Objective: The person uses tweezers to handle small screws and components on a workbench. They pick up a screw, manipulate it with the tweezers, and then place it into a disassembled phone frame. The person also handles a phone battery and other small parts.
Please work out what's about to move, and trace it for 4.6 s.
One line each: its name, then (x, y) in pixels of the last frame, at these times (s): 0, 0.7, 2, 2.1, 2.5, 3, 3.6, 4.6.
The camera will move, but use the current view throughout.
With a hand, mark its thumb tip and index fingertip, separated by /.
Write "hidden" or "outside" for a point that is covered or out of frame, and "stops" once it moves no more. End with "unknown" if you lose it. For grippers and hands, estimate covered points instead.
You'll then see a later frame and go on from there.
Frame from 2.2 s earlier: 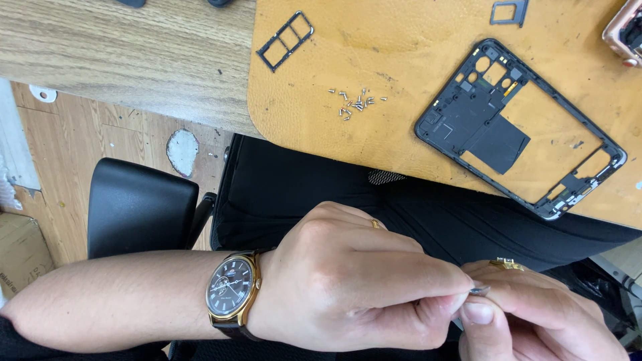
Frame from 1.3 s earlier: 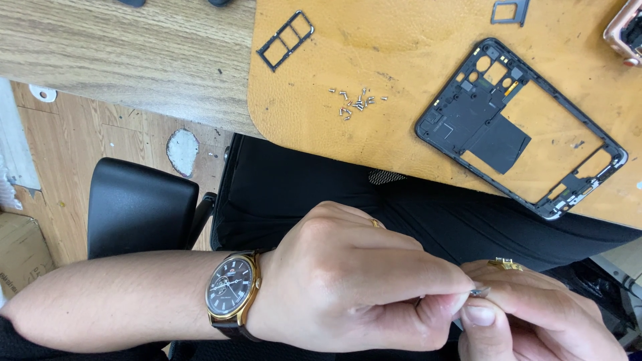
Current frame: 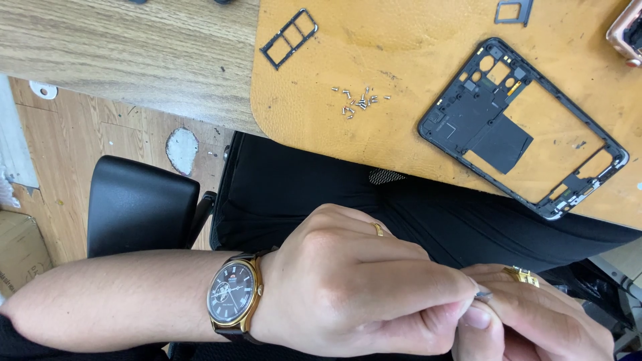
tiny dark metal button piece: (481, 295) (478, 292) (473, 283) (473, 282) (476, 281) (478, 284) (470, 282) (478, 292)
thin pointed metal blade: (487, 293) (482, 290) (481, 282) (480, 280) (483, 279) (533, 295) (501, 283) hidden
left hand: (452, 282)/(424, 304) (450, 284)/(420, 302) (448, 277)/(419, 295) (445, 275)/(419, 294) (442, 273)/(421, 298) (458, 284)/(455, 292) (456, 278)/(450, 293) (445, 279)/(433, 294)
right hand: (472, 286)/(444, 294) (474, 282)/(443, 293) (467, 274)/(449, 274) (465, 276)/(458, 270) (465, 284)/(465, 274) (521, 294)/(504, 278) (492, 281)/(478, 268) (479, 282)/(463, 272)

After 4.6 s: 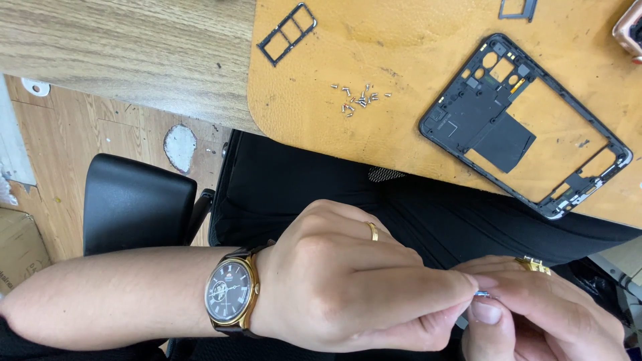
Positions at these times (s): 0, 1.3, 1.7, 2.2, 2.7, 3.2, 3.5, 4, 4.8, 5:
tiny dark metal button piece: (481, 294) (466, 263) (463, 262) (456, 254) (454, 250) (451, 248) (450, 247) (454, 250) (461, 260) (461, 259)
thin pointed metal blade: hidden (465, 275) (463, 272) (456, 261) (452, 255) (451, 255) (450, 254) (457, 259) (465, 269) (465, 268)
left hand: (448, 282)/(437, 297) (444, 277)/(439, 284) (444, 271)/(434, 280) (443, 269)/(427, 275) (443, 266)/(426, 270) (439, 266)/(425, 268) (438, 262)/(424, 267) (433, 265)/(426, 273) (444, 272)/(436, 278) (441, 271)/(433, 278)
right hand: (481, 284)/(465, 273) (452, 281)/(484, 282) (440, 282)/(484, 283) (442, 273)/(467, 276) (442, 259)/(459, 269) (443, 257)/(459, 267) (443, 251)/(460, 264) (438, 266)/(468, 261) (464, 291)/(475, 263) (469, 281)/(479, 302)

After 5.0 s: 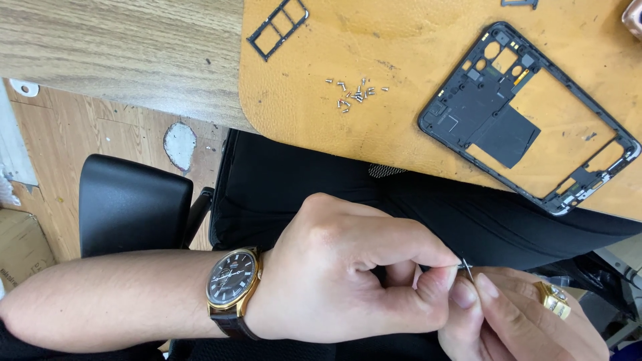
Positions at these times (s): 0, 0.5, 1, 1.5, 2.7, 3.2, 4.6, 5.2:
tiny dark metal button piece: (464, 266) (467, 270) (466, 267) (474, 275) (479, 295) (479, 295) (481, 293) (497, 312)
thin pointed metal blade: (468, 272) (479, 278) (471, 271) (482, 271) (483, 287) (482, 287) (513, 304) hidden
left hand: (443, 277)/(436, 286) (444, 284)/(437, 289) (449, 271)/(442, 284) (450, 287)/(451, 292) (466, 292)/(462, 306) (464, 294)/(458, 310) (457, 285)/(463, 295) (461, 331)/(469, 305)
right hand: (473, 285)/(483, 306) (476, 285)/(466, 311) (462, 285)/(472, 310) (481, 275)/(461, 276) (487, 303)/(463, 289) (486, 304)/(466, 288) (498, 323)/(456, 288) (512, 309)/(499, 295)

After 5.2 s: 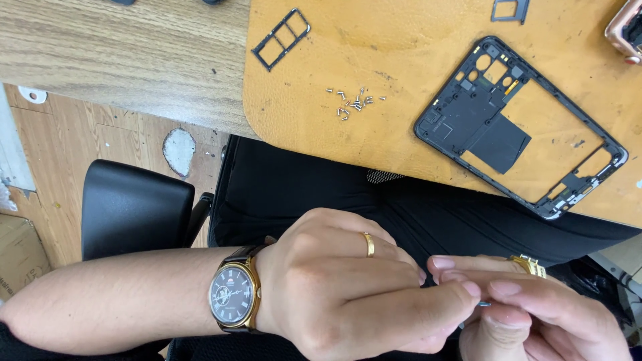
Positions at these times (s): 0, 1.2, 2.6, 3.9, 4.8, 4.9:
tiny dark metal button piece: (483, 304) (481, 323) (473, 309) (467, 303) (460, 279) (459, 277)
left hand: (446, 318)/(456, 296) (462, 320)/(456, 309) (444, 304)/(423, 313) (446, 313)/(425, 308) (443, 278)/(439, 288) (443, 279)/(438, 287)
right hand: (499, 302)/(488, 290) (471, 329)/(450, 311) (473, 315)/(450, 298) (458, 314)/(435, 298) (475, 281)/(481, 268) (475, 281)/(479, 264)

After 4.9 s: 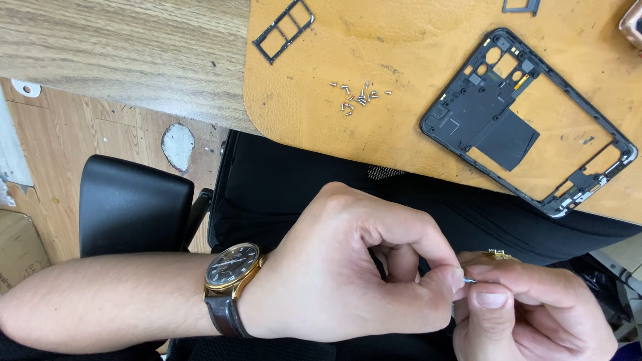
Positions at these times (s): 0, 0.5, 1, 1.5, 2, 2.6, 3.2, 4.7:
tiny dark metal button piece: (469, 281) (477, 285) (476, 294) (472, 288) (468, 283) (470, 285) (476, 295) (466, 278)
thin pointed metal blade: hidden hidden (471, 301) (465, 294) (462, 288) (469, 286) (483, 300) (514, 258)
left hand: (452, 282)/(448, 291) (443, 276)/(442, 297) (456, 292)/(424, 301) (456, 291)/(416, 298) (445, 280)/(422, 298) (440, 278)/(423, 303) (440, 283)/(430, 306) (449, 270)/(433, 286)
right hand: (483, 283)/(487, 265) (489, 288)/(481, 274) (478, 324)/(473, 306) (457, 315)/(472, 302) (438, 304)/(470, 297) (461, 297)/(439, 288) (480, 302)/(446, 308) (494, 273)/(476, 262)

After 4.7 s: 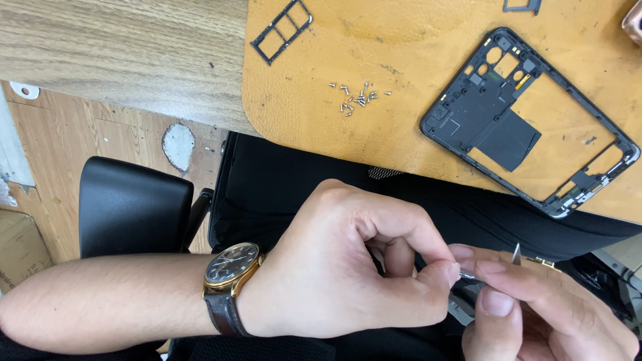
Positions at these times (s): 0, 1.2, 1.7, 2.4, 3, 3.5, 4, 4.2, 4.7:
tiny dark metal button piece: (467, 276) (483, 309) (472, 346) (481, 293) (489, 242) (481, 231) (472, 218) (494, 254) (472, 349)
thin pointed metal blade: (517, 256) (536, 289) (506, 314) (492, 278) hidden hidden hidden hidden hidden
left hand: (450, 268)/(435, 284) (461, 312)/(489, 281) (458, 354)/(478, 344) (480, 299)/(489, 263) (501, 234)/(481, 245) (471, 166)/(475, 156) (456, 219)/(461, 216) (469, 255)/(485, 250) (460, 356)/(471, 356)
right hand: (496, 271)/(478, 260) (501, 298)/(496, 292) outside/(478, 329) (447, 305)/(461, 275) outside/(614, 242) unknown

